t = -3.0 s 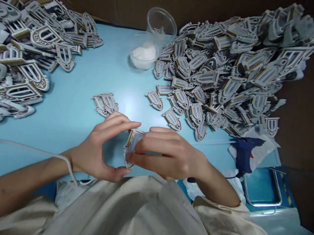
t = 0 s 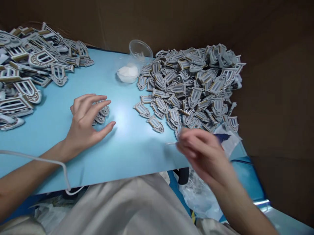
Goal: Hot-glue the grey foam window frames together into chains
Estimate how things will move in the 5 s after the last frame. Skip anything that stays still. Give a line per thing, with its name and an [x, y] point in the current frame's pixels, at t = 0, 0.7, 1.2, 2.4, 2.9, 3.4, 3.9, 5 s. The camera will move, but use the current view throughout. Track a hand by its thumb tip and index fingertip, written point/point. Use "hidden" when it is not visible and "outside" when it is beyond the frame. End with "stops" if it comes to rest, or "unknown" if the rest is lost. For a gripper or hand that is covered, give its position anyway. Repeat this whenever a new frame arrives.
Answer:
grey foam window frame: [142, 110] [142, 110] [143, 112] [126, 129] [125, 129] [127, 130] [128, 134] [129, 145]
left hand: [112, 121]/[111, 103] [118, 125]/[122, 111] [137, 117]/[145, 102] [119, 137]/[134, 119] [128, 136]/[137, 110] [131, 145]/[130, 105] [133, 149]/[131, 107] [132, 155]/[134, 112]
right hand: [182, 133]/[176, 134] [157, 128]/[155, 134] [197, 133]/[197, 145] [138, 132]/[135, 135] [136, 132]/[130, 131] [128, 135]/[135, 142] [133, 133]/[145, 147] [129, 136]/[128, 142]

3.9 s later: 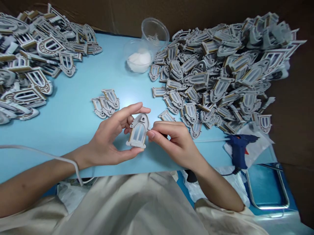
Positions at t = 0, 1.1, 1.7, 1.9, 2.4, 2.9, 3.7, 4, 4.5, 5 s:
grey foam window frame: [139, 131] [139, 143] [139, 141] [138, 142] [140, 136] [134, 131] [133, 132] [134, 132] [136, 128] [136, 128]
left hand: [145, 149]/[145, 102] [143, 154]/[146, 107] [144, 155]/[147, 107] [144, 156]/[147, 107] [143, 148]/[144, 107] [137, 137]/[144, 111] [138, 139]/[149, 115] [140, 141]/[147, 117] [155, 16]/outside outside/[177, 0]
right hand: [145, 131]/[158, 146] [140, 134]/[139, 139] [151, 131]/[150, 140] [149, 135]/[152, 142] unknown

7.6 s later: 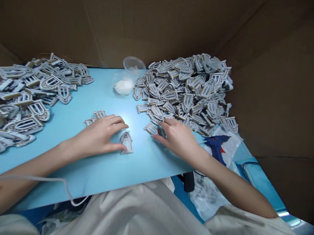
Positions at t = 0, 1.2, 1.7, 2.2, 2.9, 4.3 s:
grey foam window frame: [100, 116] [100, 116] [100, 116] [100, 116] [100, 116] [108, 128]
grey foam window frame: [94, 124] [94, 124] [94, 124] [94, 124] [94, 124] [104, 131]
grey foam window frame: [89, 122] [89, 122] [89, 122] [89, 122] hidden [101, 133]
grey foam window frame: [126, 143] [126, 143] [126, 143] [126, 143] [126, 143] [121, 131]
grey foam window frame: [152, 130] [130, 138] [129, 144] [130, 133] [134, 130] hidden
left hand: [127, 146]/[129, 131] [132, 150]/[131, 119] [131, 161]/[128, 121] [132, 147]/[131, 119] [113, 139]/[104, 113] [111, 133]/[112, 125]
right hand: [155, 135]/[161, 132] [134, 131]/[131, 120] [137, 139]/[131, 123] [131, 131]/[129, 118] [136, 129]/[135, 124] [115, 140]/[118, 124]

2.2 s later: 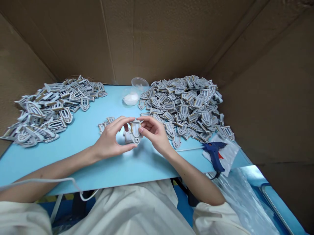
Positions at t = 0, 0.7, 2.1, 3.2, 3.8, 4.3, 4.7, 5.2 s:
grey foam window frame: [110, 121] [110, 121] [117, 131] hidden hidden hidden hidden hidden
grey foam window frame: [106, 125] [106, 125] [114, 133] hidden hidden hidden hidden hidden
grey foam window frame: [102, 129] hidden [111, 134] hidden hidden hidden hidden hidden
left hand: [137, 143]/[138, 120] [120, 141]/[114, 119] [119, 135]/[120, 130] [198, 83]/[193, 72] [95, 109]/[94, 104] [67, 109]/[67, 106] [76, 116]/[77, 112] [88, 115]/[91, 112]
right hand: [137, 129]/[135, 121] [140, 133]/[140, 129] [122, 142]/[125, 128] [202, 63]/[200, 82] [161, 105]/[160, 102] [91, 100]/[77, 93] [87, 105]/[80, 102] [114, 124]/[108, 118]

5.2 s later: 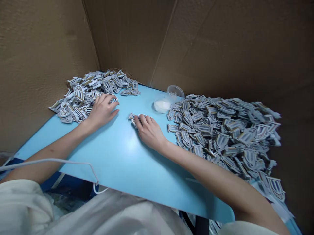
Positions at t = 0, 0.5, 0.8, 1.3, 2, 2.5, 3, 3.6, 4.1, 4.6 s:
grey foam window frame: hidden hidden [136, 128] [128, 135] [132, 136] [135, 136] [122, 141] [128, 142] [132, 143] [134, 140]
grey foam window frame: hidden [141, 136] [143, 139] [143, 139] [148, 145] [144, 141] stops
grey foam window frame: [134, 119] [151, 123] [151, 123] [151, 123] [151, 123] [160, 123] [163, 135] [164, 136] [161, 144] [162, 142]
left hand: [119, 110]/[121, 107] [135, 128]/[138, 129] [136, 129]/[134, 130] [132, 143]/[128, 131] [134, 143]/[140, 128] [134, 141]/[144, 132] [122, 142]/[133, 130] [124, 149]/[139, 131] [134, 151]/[136, 136] [117, 112]/[116, 112]
right hand: [140, 127]/[135, 118] [149, 141]/[147, 135] [148, 139]/[150, 138] [147, 146]/[150, 139] [149, 138]/[146, 133] [164, 124]/[158, 122] [168, 147]/[157, 134] [166, 145]/[159, 132] [163, 149]/[157, 144] [167, 143]/[164, 136]

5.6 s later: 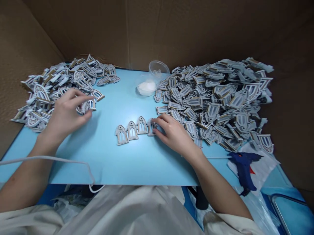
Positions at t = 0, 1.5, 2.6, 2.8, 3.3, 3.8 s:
grey foam window frame: [87, 106] [112, 134] stops
small translucent window film: hidden hidden hidden [151, 77] [141, 81] [141, 123]
left hand: [91, 106]/[95, 101] [122, 128]/[121, 115] [140, 83]/[141, 83] [146, 81]/[147, 81] [139, 84]/[135, 85] [146, 127]/[138, 127]
right hand: [155, 128]/[150, 123] [161, 107]/[157, 101] [154, 81]/[151, 83] [153, 78]/[153, 78] [147, 74]/[147, 77] [138, 120]/[144, 116]

